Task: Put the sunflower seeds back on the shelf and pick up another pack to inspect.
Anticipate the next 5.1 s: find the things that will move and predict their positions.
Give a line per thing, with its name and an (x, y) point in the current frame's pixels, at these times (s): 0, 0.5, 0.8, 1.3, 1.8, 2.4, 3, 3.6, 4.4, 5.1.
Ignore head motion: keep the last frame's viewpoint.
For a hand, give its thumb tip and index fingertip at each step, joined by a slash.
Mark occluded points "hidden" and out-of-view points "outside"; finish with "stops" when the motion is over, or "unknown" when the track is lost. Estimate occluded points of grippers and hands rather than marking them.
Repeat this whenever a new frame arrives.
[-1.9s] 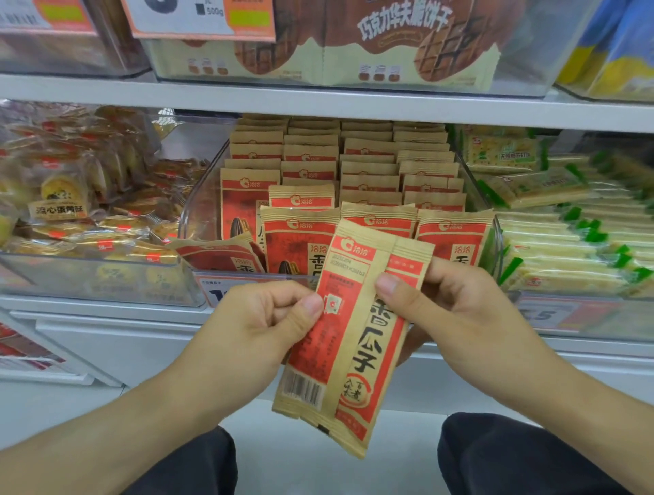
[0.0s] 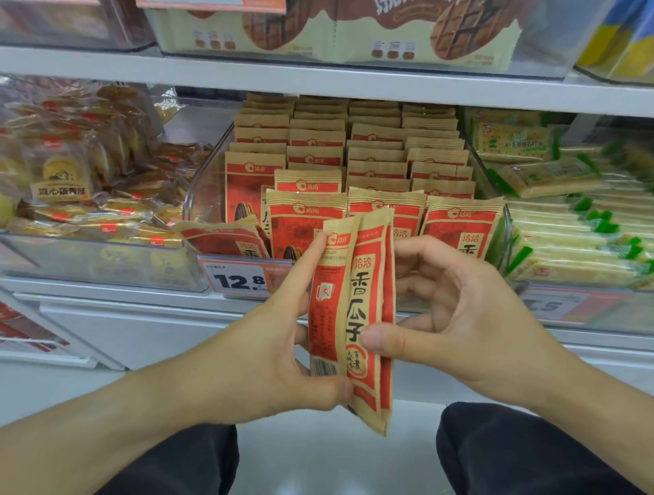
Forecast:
red and tan sunflower seed pack: (353, 314) (357, 311) (350, 332) (353, 309) (422, 86) (226, 191) (237, 202) hidden hidden hidden
red and tan sunflower seed pack: (250, 190) (250, 190) (250, 190) (250, 190) (250, 190) (250, 190) (250, 190) (239, 182) (128, 58) (269, 313)
right hand: (372, 346)/(363, 263) (376, 348)/(368, 261) (360, 346)/(352, 268) (391, 329)/(380, 252) (400, 126)/(407, 103) (242, 169)/(236, 152) (264, 144)/(256, 157) (275, 155)/(269, 176) (210, 53)/outside (310, 244)/(284, 188)

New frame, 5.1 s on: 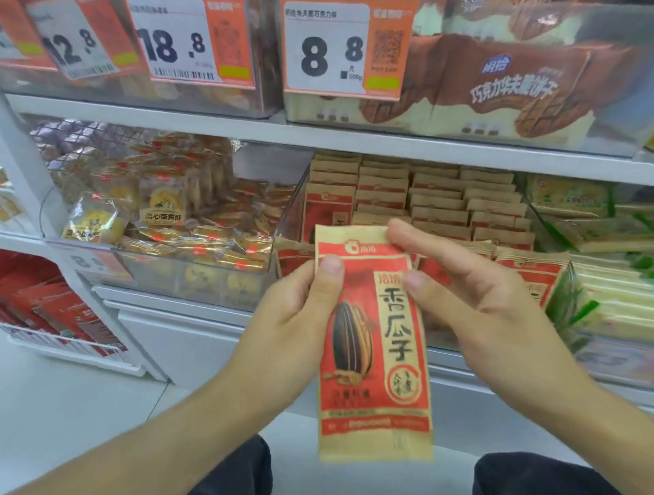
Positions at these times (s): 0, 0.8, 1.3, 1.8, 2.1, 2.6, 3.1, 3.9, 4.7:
red and tan sunflower seed pack: (372, 342) (427, 381) (445, 326) (446, 286) (443, 285) (497, 335) (470, 411) (427, 476) (452, 344)
left hand: (338, 263)/(373, 274) (424, 278)/(400, 330) (411, 291)/(437, 333) (425, 317)/(425, 298) (427, 318)/(423, 297) (479, 386)/(495, 311) (460, 350)/(448, 377) (435, 324)/(421, 333) (401, 306)/(407, 329)
right hand: (414, 285)/(390, 237) (466, 345)/(446, 359) (485, 342)/(461, 311) (482, 377)/(458, 278) (481, 370)/(457, 270) (515, 311)/(494, 251) (482, 377)/(433, 299) (426, 408)/(432, 404) (498, 346)/(507, 263)

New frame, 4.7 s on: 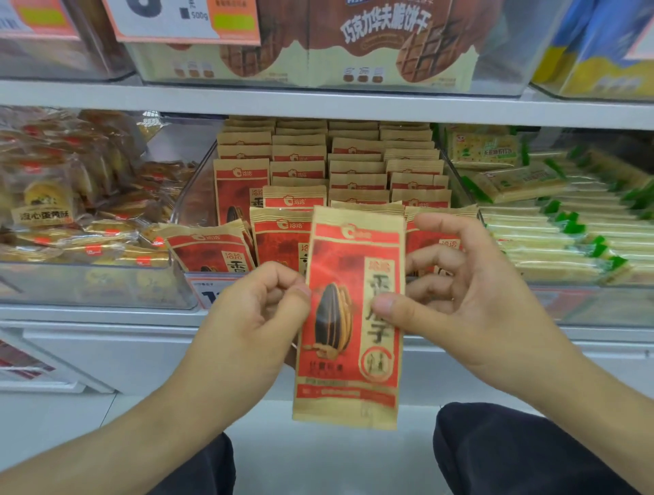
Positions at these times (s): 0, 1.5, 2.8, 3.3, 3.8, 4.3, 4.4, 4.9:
red and tan sunflower seed pack: (352, 316) (348, 253) (348, 345) (347, 385) (351, 381) (322, 339) (317, 321) (343, 255)
left hand: (304, 283)/(312, 306) (353, 316)/(340, 230) (374, 314)/(347, 247) (348, 298)/(349, 302) (321, 285)/(333, 316) (252, 244)/(261, 263) (247, 233)/(256, 265) (364, 362)/(356, 258)
right hand: (386, 314)/(405, 223) (366, 332)/(370, 241) (360, 332)/(354, 294) (346, 356)/(353, 322) (359, 322)/(350, 317) (338, 392)/(328, 314) (340, 378)/(322, 322) (374, 297)/(365, 289)

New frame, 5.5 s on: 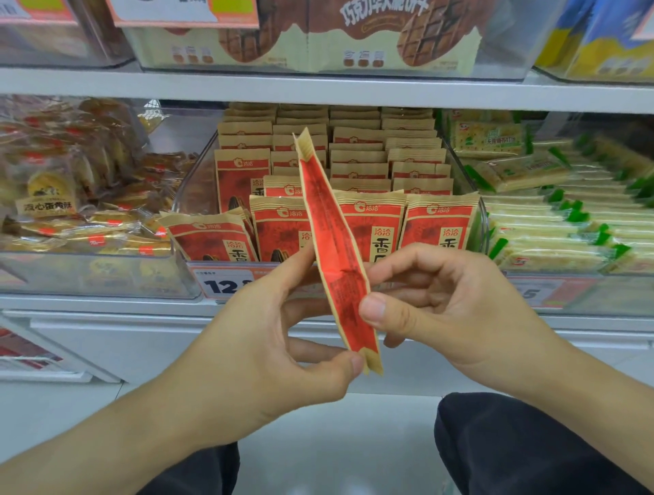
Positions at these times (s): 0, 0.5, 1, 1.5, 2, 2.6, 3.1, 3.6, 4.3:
red and tan sunflower seed pack: (338, 252) (338, 253) (354, 293) (342, 334) (346, 363) (354, 379) (350, 319) (359, 262) (360, 278)
left hand: (360, 366)/(373, 258) (357, 365)/(382, 276) (361, 292)/(371, 262) (317, 269)/(358, 319) (363, 319)/(370, 276) (350, 297)/(387, 281) (342, 270)/(347, 241) (385, 354)/(322, 213) (366, 360)/(353, 237)
right hand: (373, 315)/(364, 286) (378, 321)/(371, 290) (350, 307)/(388, 252) (390, 271)/(361, 273) (365, 318)/(347, 314) (366, 320)/(361, 328) (364, 354)/(337, 304) (387, 303)/(366, 252) (388, 286)/(353, 252)

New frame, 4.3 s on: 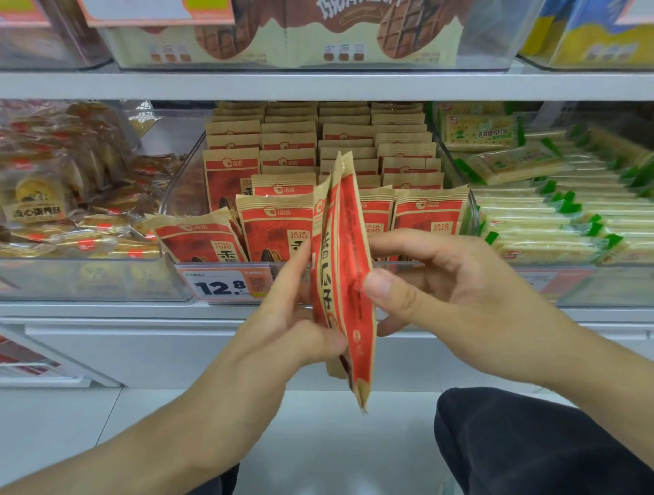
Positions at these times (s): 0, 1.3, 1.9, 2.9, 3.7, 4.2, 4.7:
red and tan sunflower seed pack: (344, 276) (289, 179) (198, 190) hidden hidden hidden hidden
red and tan sunflower seed pack: (230, 184) hidden hidden (232, 178) (179, 165) (274, 263) (309, 354)
left hand: (352, 358)/(339, 234) (172, 228)/(205, 225) (180, 215)/(174, 177) (181, 214)/(209, 207) (167, 187)/(132, 155) (237, 230)/(239, 172) (287, 264)/(310, 293)
right hand: (370, 283)/(336, 249) (330, 171)/(330, 139) (211, 161)/(213, 174) (232, 143)/(249, 147) (223, 122)/(222, 126) (345, 144)/(340, 146) (346, 267)/(341, 275)

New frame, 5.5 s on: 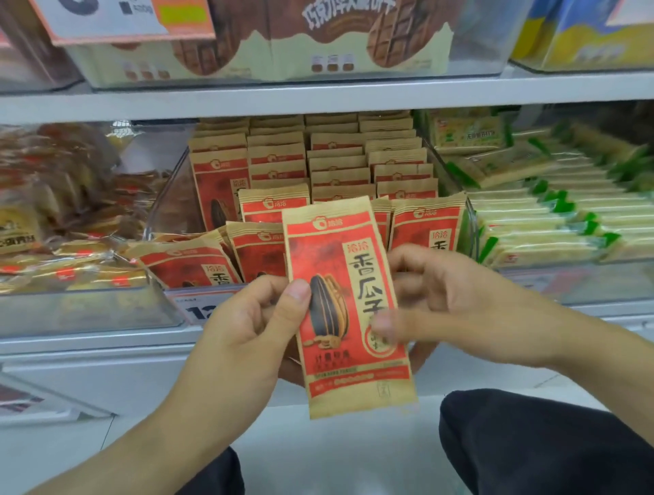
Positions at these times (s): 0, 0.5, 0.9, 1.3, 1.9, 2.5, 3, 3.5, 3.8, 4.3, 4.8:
red and tan sunflower seed pack: (346, 306) (348, 292) (348, 313) (352, 330) (349, 382) (338, 389) (349, 390) (371, 328) (374, 293) (365, 250) (358, 258)
left hand: (304, 290)/(324, 306) (342, 339)/(325, 288) (319, 306)/(330, 289) (354, 327)/(355, 296) (353, 327)/(358, 313) (336, 309)/(340, 337) (356, 342)/(374, 314) (373, 377)/(379, 296) (372, 379)/(381, 286) (366, 342)/(364, 253) (354, 333)/(360, 257)
right hand: (377, 327)/(363, 290) (395, 350)/(365, 293) (395, 366)/(362, 312) (382, 288)/(377, 265) (353, 319)/(338, 284) (347, 338)/(330, 295) (354, 397)/(337, 289) (378, 312)/(367, 243) (397, 282)/(398, 218) (357, 355)/(369, 201) (359, 397)/(373, 203)

